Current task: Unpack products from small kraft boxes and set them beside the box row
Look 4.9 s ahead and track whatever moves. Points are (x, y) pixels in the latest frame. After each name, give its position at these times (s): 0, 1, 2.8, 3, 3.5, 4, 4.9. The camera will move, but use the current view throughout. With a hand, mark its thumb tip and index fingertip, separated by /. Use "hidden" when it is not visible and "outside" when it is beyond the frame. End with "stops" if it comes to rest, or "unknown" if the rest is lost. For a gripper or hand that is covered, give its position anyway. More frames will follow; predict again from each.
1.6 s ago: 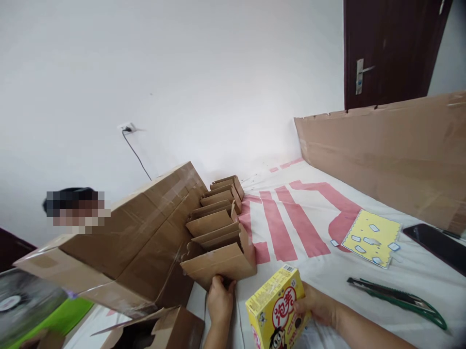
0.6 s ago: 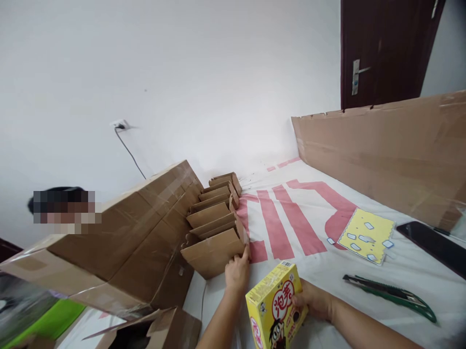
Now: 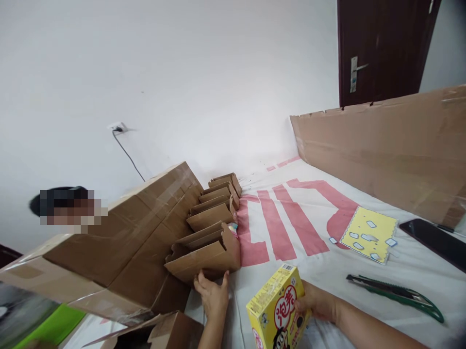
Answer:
yellow snack box: (278, 310) (278, 304) (208, 260) stops
small kraft box: (204, 256) (208, 233) stops
small kraft box: (153, 334) (153, 334) outside outside outside outside outside
green utility knife: (397, 295) (397, 295) (397, 295) (397, 295) (397, 295) (397, 295) (316, 282)
left hand: (225, 270)/(200, 270) (228, 245)/(208, 243) (81, 345)/outside (126, 342)/outside (265, 304)/(257, 281) (269, 299)/(265, 277) (274, 316)/(267, 281)
right hand: (299, 312)/(279, 302) (299, 316)/(280, 303) (288, 293)/(286, 288) (290, 296)/(287, 290) (318, 308)/(307, 285) (331, 303)/(315, 284) (331, 270)/(313, 268)

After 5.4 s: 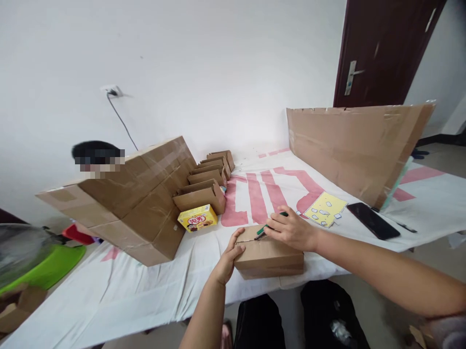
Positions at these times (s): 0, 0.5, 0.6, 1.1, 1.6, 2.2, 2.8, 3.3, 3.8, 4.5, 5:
green utility knife: (269, 226) (320, 224) (322, 235) (323, 238) (325, 242) stops
right hand: (272, 229)/(263, 235) (332, 230)/(321, 222) (334, 242)/(323, 233) (299, 221)/(293, 218) (248, 236)/(247, 238) (246, 243)/(246, 244) (260, 239)/(258, 244) outside (277, 246)/(274, 247) (263, 252)/(258, 241) (269, 240)/(266, 241)

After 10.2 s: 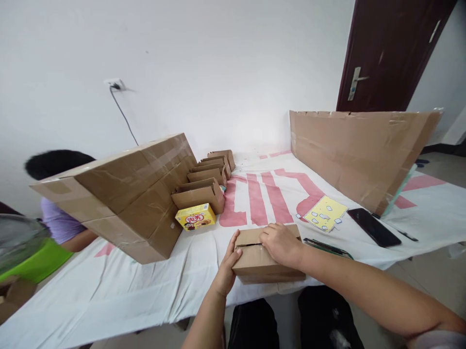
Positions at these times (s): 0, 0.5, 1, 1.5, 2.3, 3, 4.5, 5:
left hand: (240, 247)/(238, 231) (240, 247)/(238, 232) (240, 246)/(239, 231) (241, 247)/(239, 231) (241, 246)/(239, 231) (238, 244)/(234, 232) (259, 247)/(256, 259) unknown
right hand: (263, 243)/(263, 244) (264, 233)/(262, 237) (263, 236)/(262, 241) (261, 243)/(260, 245) (270, 236)/(264, 236) (296, 263)/(303, 237) (317, 274)/(325, 250) (304, 283)/(301, 262)

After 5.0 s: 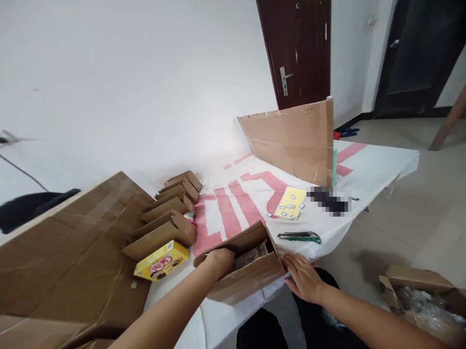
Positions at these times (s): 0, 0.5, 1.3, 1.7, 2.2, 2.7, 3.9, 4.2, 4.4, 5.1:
small kraft box: (242, 265) (243, 264) (241, 264) (241, 264) (241, 264) (212, 265) (159, 270) (161, 270) (160, 266) (164, 244)
colorful printed snack packet: (250, 258) (253, 257) (203, 200) (209, 201) (239, 197) (270, 210) (173, 294) (173, 293) (169, 289) (170, 262)
right hand: (287, 279)/(280, 260) (287, 279)/(280, 259) (268, 202)/(267, 200) (229, 201)/(234, 191) (246, 195)/(245, 191) (274, 209)/(272, 201) (253, 283)/(248, 278) (253, 282)/(249, 281) (253, 283)/(249, 282) (252, 279)/(250, 280)

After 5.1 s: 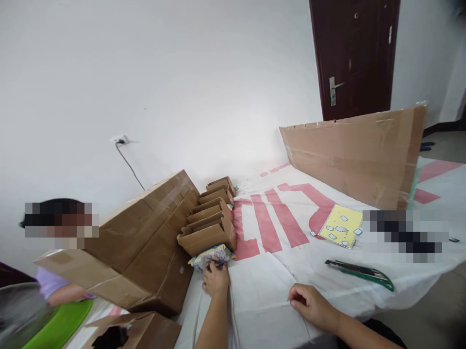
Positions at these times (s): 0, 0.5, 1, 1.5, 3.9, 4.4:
small kraft box: (135, 333) (135, 333) outside (238, 303) (288, 291) (278, 289)
left hand: (223, 262)/(213, 263) (222, 321)/(220, 309) (150, 327)/(130, 330) (255, 321)/(240, 287) (301, 279)/(274, 261) (295, 283)/(274, 261)
right hand: (294, 304)/(291, 305) (294, 306)/(294, 309) (294, 305)/(293, 308) (294, 287)/(290, 287) outside unknown

